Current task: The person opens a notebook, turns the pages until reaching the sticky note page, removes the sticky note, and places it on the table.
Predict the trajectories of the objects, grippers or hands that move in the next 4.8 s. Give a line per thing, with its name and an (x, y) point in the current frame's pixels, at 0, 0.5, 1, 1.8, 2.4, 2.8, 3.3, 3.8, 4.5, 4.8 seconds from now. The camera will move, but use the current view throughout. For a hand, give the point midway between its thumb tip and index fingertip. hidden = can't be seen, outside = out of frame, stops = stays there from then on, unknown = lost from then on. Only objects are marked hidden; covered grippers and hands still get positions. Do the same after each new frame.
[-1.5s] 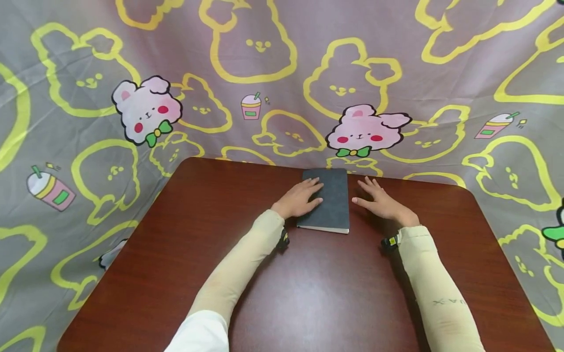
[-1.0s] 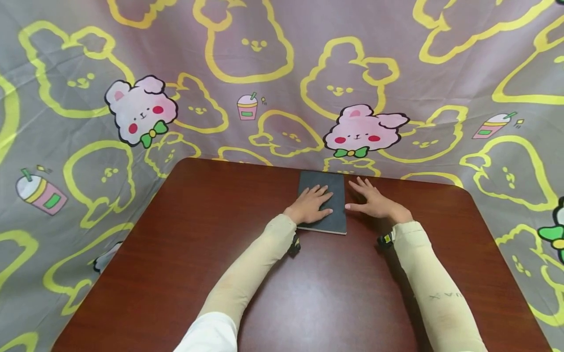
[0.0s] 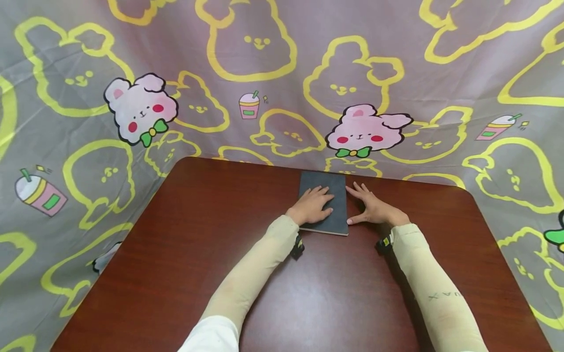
dark blue notebook: (323, 202) (325, 201) (324, 200) (324, 199) (319, 202) (315, 201) (307, 200) (301, 200) stops
left hand: (334, 203) (337, 202) (345, 195) (342, 182) (325, 173) (304, 168) (276, 169) (270, 187) (294, 204) unknown
right hand: (346, 204) (348, 201) (348, 195) (340, 186) (335, 201) (337, 208) stops

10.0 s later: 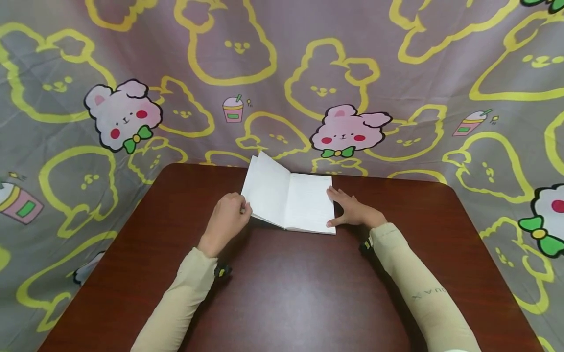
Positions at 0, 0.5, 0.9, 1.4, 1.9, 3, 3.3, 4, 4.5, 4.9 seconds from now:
left hand: (244, 209) (238, 220) (240, 224) (243, 215) (278, 201) unknown

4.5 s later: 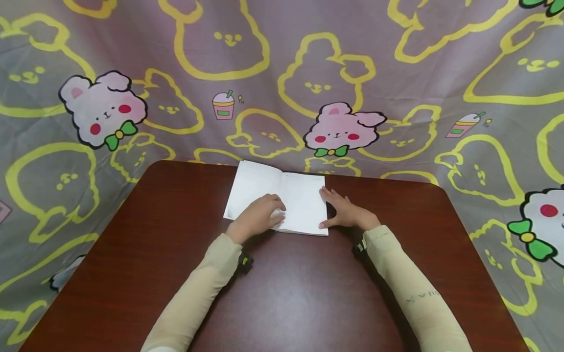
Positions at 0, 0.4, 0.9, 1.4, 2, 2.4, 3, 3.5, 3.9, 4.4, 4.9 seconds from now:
left hand: (284, 215) (289, 229) (288, 227) (288, 228) (280, 224) (275, 221) (267, 212) (261, 198) (258, 199) (245, 202) (230, 212)

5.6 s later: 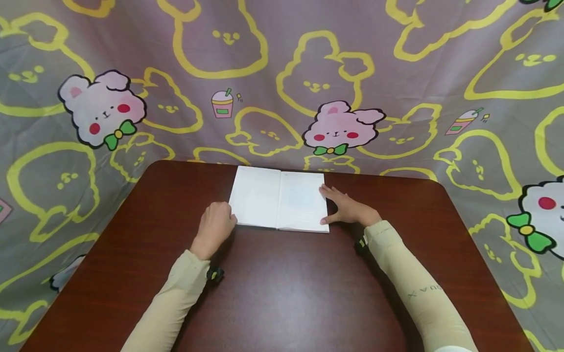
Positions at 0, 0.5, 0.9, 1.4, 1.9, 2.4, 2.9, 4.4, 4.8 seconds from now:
left hand: (228, 220) (227, 223) (248, 208) (275, 193) (271, 197) (271, 199) (271, 198) (290, 227) (288, 228)

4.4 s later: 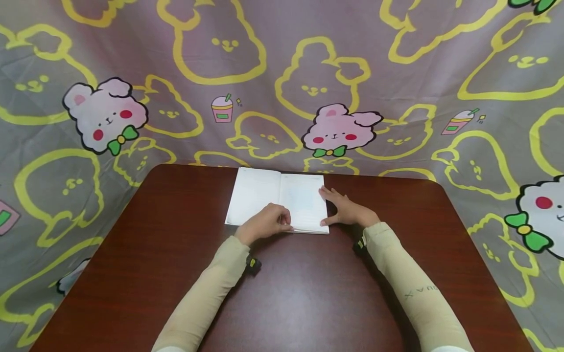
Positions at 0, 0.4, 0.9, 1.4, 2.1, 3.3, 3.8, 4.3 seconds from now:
left hand: (290, 229) (289, 230) (285, 227) (280, 223) (276, 206) (244, 206) (229, 220) (226, 225)

